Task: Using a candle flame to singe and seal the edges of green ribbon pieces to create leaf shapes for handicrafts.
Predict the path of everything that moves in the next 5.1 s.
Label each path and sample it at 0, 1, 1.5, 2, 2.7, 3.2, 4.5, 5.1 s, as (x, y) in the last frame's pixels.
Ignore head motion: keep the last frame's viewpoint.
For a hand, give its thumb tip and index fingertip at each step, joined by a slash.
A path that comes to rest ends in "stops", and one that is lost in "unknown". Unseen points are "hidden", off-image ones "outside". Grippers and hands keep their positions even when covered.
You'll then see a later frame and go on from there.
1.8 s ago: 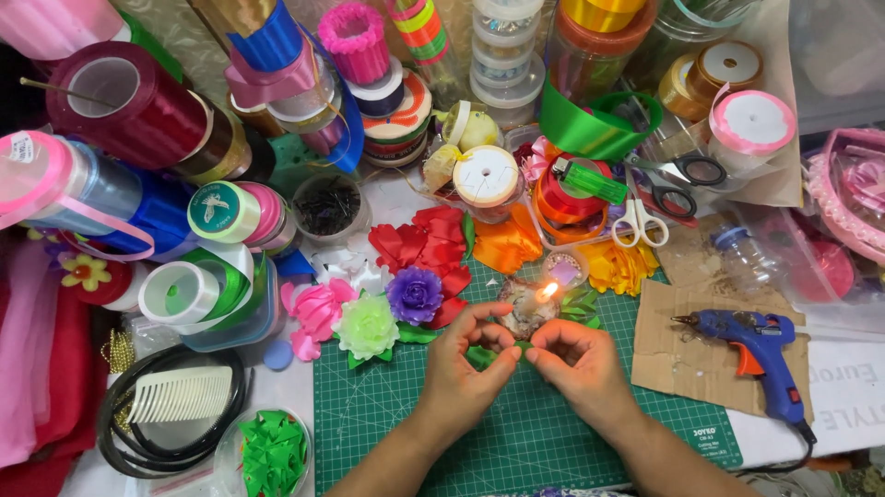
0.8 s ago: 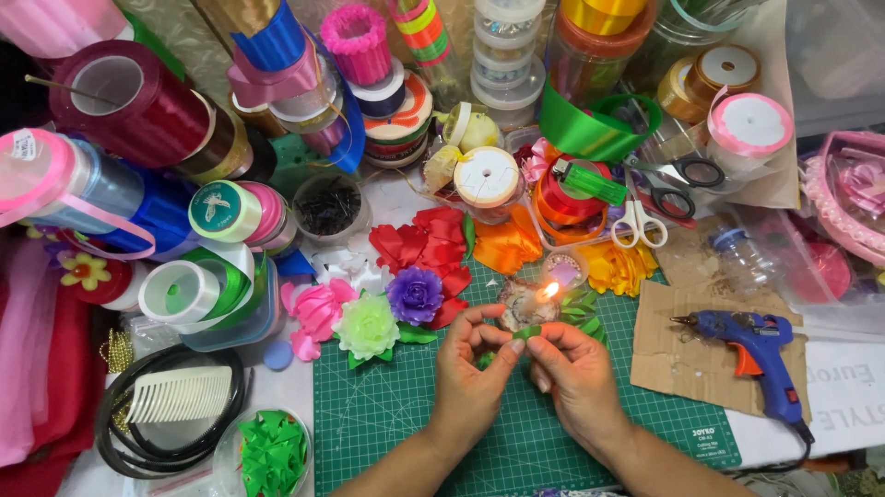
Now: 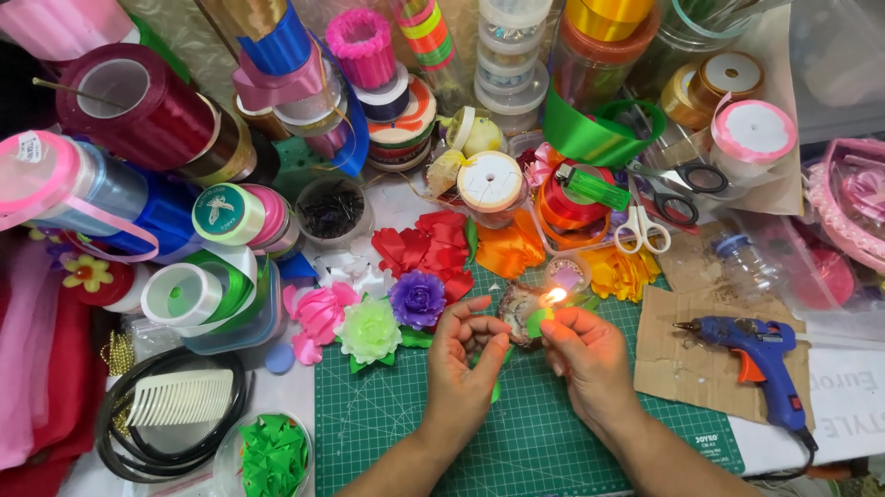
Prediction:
green ribbon leaf: (539, 320) (549, 314) (555, 311) (563, 304) (539, 342) (537, 361) stops
left hand: (504, 336)/(489, 303) (502, 336)/(488, 303) (502, 336)/(489, 303) (503, 336)/(489, 303) (532, 357)/(513, 315) (532, 369)/(527, 326) (543, 370)/(540, 356) (542, 369)/(540, 356)
right hand: (544, 321)/(546, 336) (557, 314)/(559, 327) (567, 308)/(566, 314) (575, 295)/(574, 316) (548, 349)/(548, 347) (545, 376)/(541, 357) (549, 367)/(547, 357) (549, 369)/(549, 353)

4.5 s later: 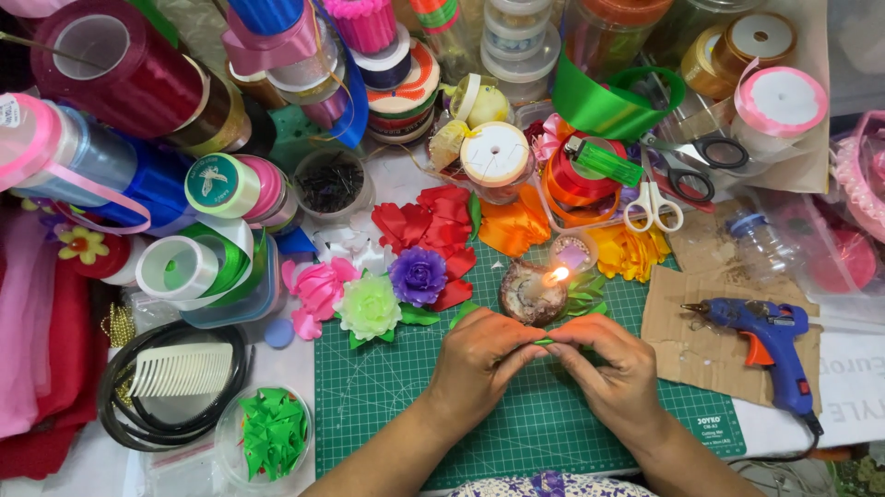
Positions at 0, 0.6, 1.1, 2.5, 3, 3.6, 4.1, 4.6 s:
left hand: (546, 351)/(543, 336) (544, 350)/(543, 337) (541, 344)/(544, 334) (537, 344)/(540, 311) (544, 350)/(541, 332) (537, 344)/(534, 345) stops

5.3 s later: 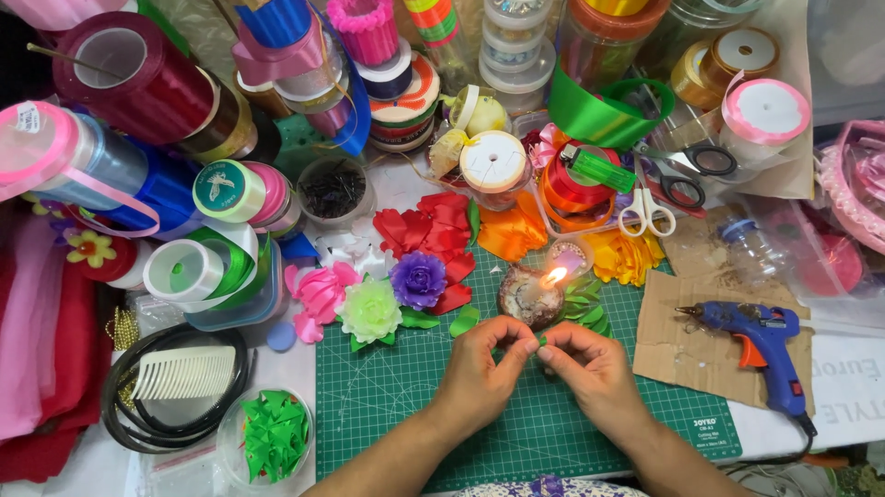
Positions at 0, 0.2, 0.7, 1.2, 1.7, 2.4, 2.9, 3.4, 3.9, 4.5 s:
green ribbon leaf: (542, 341) (544, 337) (543, 334) (578, 289) (574, 279) (575, 277) (568, 280) (552, 290) (546, 296) (543, 319)
left hand: (535, 342)/(533, 350) (536, 340)/(535, 344) (534, 339)/(532, 349) (496, 319)/(488, 290) (480, 318)/(467, 282) (468, 351)/(433, 264) (467, 362)/(430, 267) (471, 361)/(433, 266) (472, 363)/(433, 266) (532, 342)/(530, 332)
right hand: (541, 350)/(537, 352) (543, 346)/(540, 352) (545, 346)/(541, 349) (583, 294)/(585, 306) (575, 282)/(579, 293) (569, 284)/(573, 288) (567, 285)/(569, 295) (559, 292)/(561, 304) (549, 303)/(550, 315) (546, 328)/(544, 333)

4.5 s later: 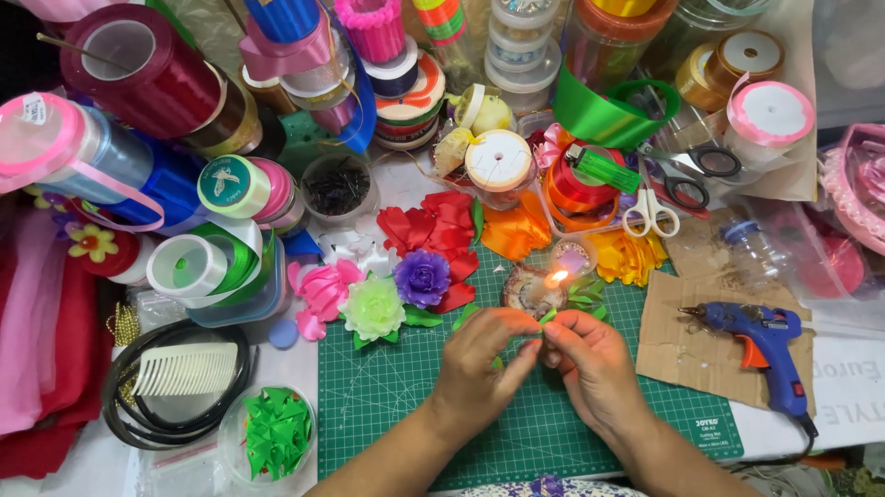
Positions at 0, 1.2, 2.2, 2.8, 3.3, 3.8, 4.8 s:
green ribbon leaf: (548, 318) (542, 335) hidden hidden hidden hidden hidden
green ribbon leaf: (496, 364) (496, 364) (496, 364) (496, 364) (514, 354) (531, 343) (544, 337)
left hand: (537, 340)/(536, 330) (541, 340)/(535, 318) (494, 313)/(493, 294) (479, 326)/(482, 318) (500, 325)/(486, 338) (527, 355)/(527, 319) (539, 347)/(532, 314)
right hand: (549, 326)/(547, 332) (552, 330)/(548, 330) (599, 313)/(593, 319) (514, 372)/(524, 371) (501, 377)/(505, 371) (534, 360)/(529, 347) (546, 347)/(545, 344)

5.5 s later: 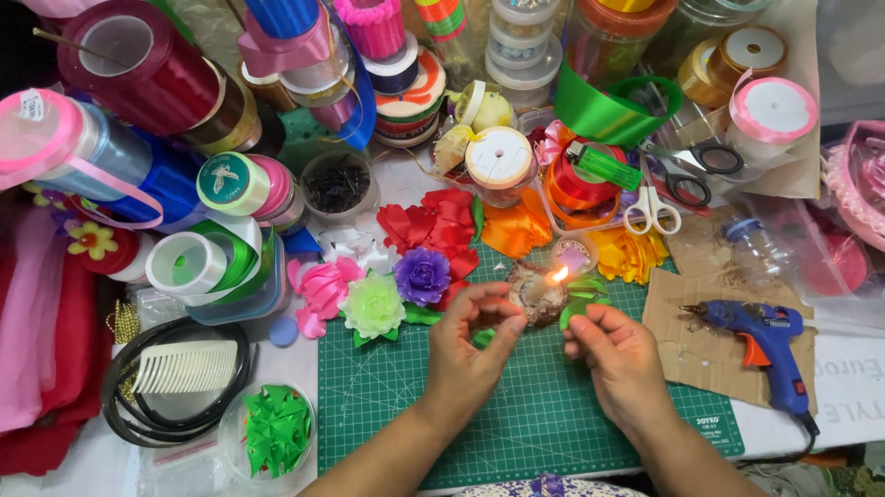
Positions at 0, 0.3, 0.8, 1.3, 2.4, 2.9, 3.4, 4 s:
green ribbon leaf: (571, 313) (588, 281) (582, 266) (580, 264) (567, 284) (560, 292) (526, 327) (543, 328)
left hand: (521, 322)/(508, 292) (483, 353)/(452, 273) (463, 339)/(434, 252) (463, 335)/(437, 248) (461, 336)/(439, 250) (462, 336)/(439, 250) (530, 334)/(500, 265) (534, 341)/(518, 279)
right hand: (574, 322)/(572, 320) (593, 290)/(594, 292) (581, 275)/(581, 280) (580, 274)/(576, 278) (570, 293)/(571, 296) (558, 301)/(557, 307) (527, 336)/(531, 346) (547, 341)/(544, 333)

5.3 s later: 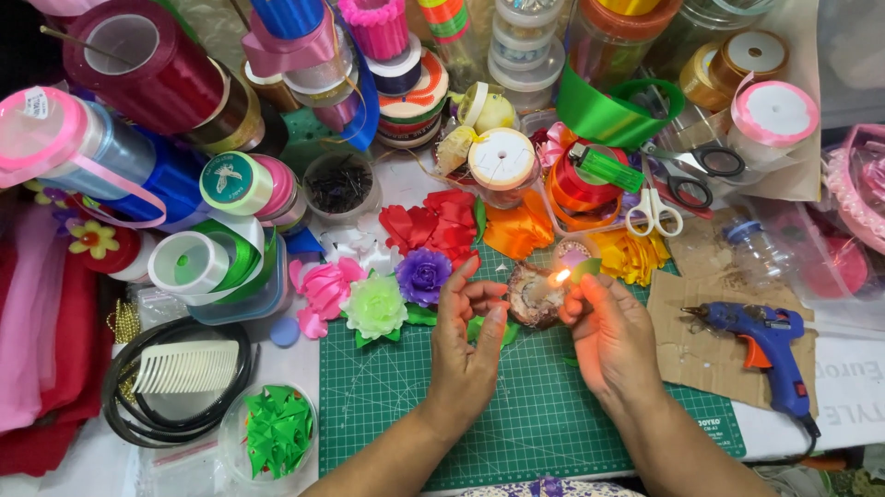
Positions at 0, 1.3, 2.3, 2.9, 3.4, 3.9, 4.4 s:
green ribbon leaf: (586, 269) (568, 289) (532, 329) stops
left hand: (498, 309)/(478, 262) (498, 308)/(479, 260) (523, 331)/(503, 271) (527, 328)/(506, 277) (535, 332)/(534, 307) (537, 339)/(535, 320) (534, 336)/(529, 323)
right hand: (585, 278)/(585, 282) (567, 297)/(572, 303) (542, 327)/(539, 328) (539, 342)/(546, 317) (547, 337)/(545, 316) (545, 340)/(537, 322) (544, 338)/(537, 323)

